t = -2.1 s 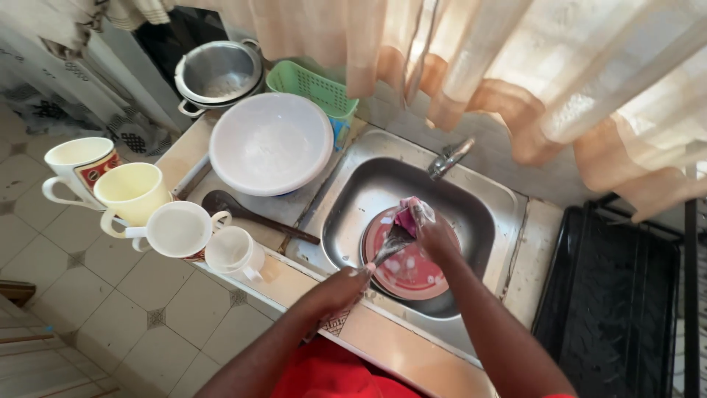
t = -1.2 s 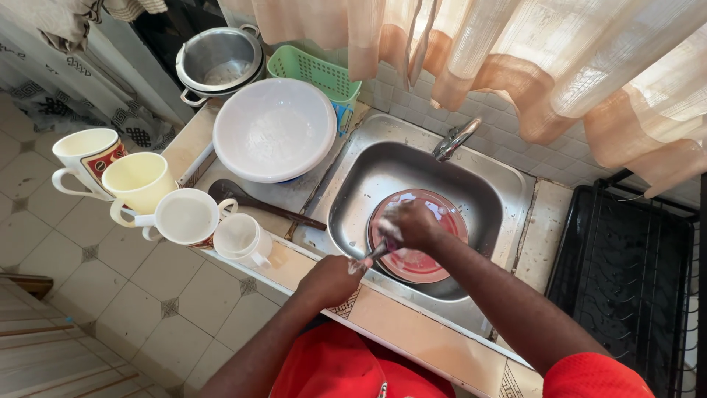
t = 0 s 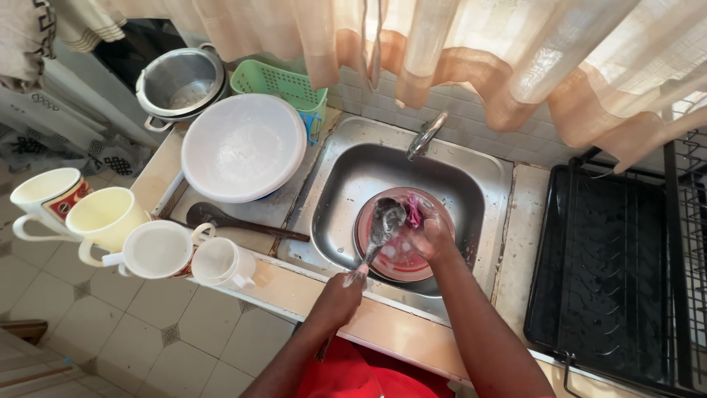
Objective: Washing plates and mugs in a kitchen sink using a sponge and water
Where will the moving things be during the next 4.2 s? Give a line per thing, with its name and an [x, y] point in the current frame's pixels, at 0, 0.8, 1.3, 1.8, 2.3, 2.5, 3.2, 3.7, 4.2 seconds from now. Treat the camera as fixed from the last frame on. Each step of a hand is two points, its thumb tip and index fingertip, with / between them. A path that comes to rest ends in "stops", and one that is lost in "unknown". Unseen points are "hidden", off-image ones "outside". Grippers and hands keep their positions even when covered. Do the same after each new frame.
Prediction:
soapy dark wooden spoon: [366, 262] [365, 250] [370, 249] [375, 253] [384, 263] [388, 261] [393, 265] [385, 256] [407, 257]
pink dish sponge cloth: [414, 212] [403, 208] [410, 205] [416, 204] [409, 216] [409, 211] [430, 203] [418, 213] [439, 205]
left hand: [365, 265]/[353, 293] [367, 251]/[369, 272] [374, 250]/[377, 268] [379, 255]/[367, 277] [387, 260]/[378, 285] [390, 262]/[382, 285] [379, 281]/[365, 309] [371, 276]/[364, 308] [388, 284]/[375, 311]
right hand: [418, 200]/[405, 201] [409, 203]/[403, 190] [409, 216]/[405, 207] [400, 207]/[406, 200] [403, 207]/[396, 207] [412, 202]/[399, 207] [420, 205]/[410, 209] [413, 209]/[384, 222] [439, 194]/[437, 196]

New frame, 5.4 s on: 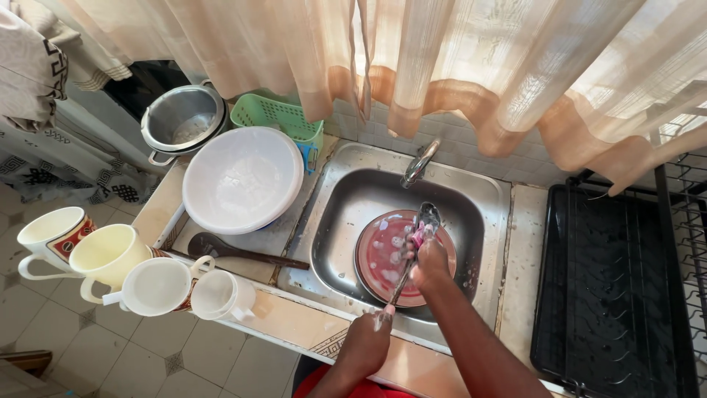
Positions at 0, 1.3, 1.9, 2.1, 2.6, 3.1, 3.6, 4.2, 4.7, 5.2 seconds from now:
soapy dark wooden spoon: [404, 277] [394, 272] [386, 253] [378, 249] [358, 230] [259, 194] [247, 189] [248, 193] [242, 187] [242, 187]
pink dish sponge cloth: [420, 235] [407, 238] [376, 277] [366, 273] [344, 289] [370, 288] [378, 286] [387, 279] [457, 267] [466, 259]
left hand: [390, 305]/[387, 337] [383, 296]/[376, 333] [367, 304]/[371, 325] [364, 310]/[364, 331] [352, 309]/[362, 310] [276, 253]/[291, 258] [261, 234]/[280, 243] [262, 245]/[297, 251] [362, 268]/[357, 270] [379, 242]/[368, 245]
right hand: [424, 230]/[415, 233] [411, 232]/[394, 240] [375, 266]/[365, 282] [365, 267]/[360, 284] [346, 286]/[329, 284] [366, 282]/[352, 282] [377, 279]/[362, 283] [386, 273]/[372, 273] [453, 258]/[449, 256] [459, 253]/[463, 251]

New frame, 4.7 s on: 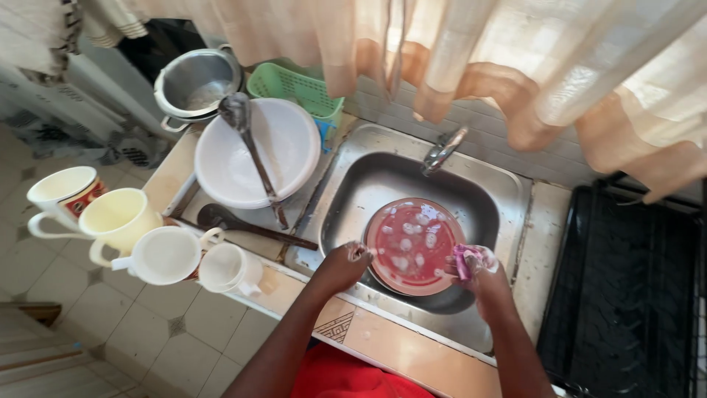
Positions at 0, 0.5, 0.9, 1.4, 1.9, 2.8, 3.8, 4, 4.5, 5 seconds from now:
pink dish sponge cloth: [468, 260] [478, 253] [477, 252] [459, 267] [455, 267] [455, 254] [456, 253] [455, 251] [455, 243] [458, 240]
red plate: [414, 244] [415, 242] [416, 244] [414, 244] [412, 245] [411, 230] [413, 227] [414, 226] [416, 216] [417, 212]
left hand: [372, 253]/[367, 255] [390, 228]/[378, 230] [388, 234]/[377, 232] [379, 239]/[368, 232] [373, 246]/[371, 237] [364, 229]/[366, 219] [366, 226]/[369, 217] [364, 226]/[368, 215] [368, 220]/[369, 208] [368, 213]/[369, 203]
right hand: [466, 250]/[461, 249] [472, 246]/[475, 245] [469, 241]/[473, 237] [448, 252]/[465, 240] [449, 251]/[470, 238] [455, 234]/[464, 228] [459, 232]/[464, 223] [459, 229]/[464, 221] [463, 219]/[467, 215] [468, 216]/[471, 214]

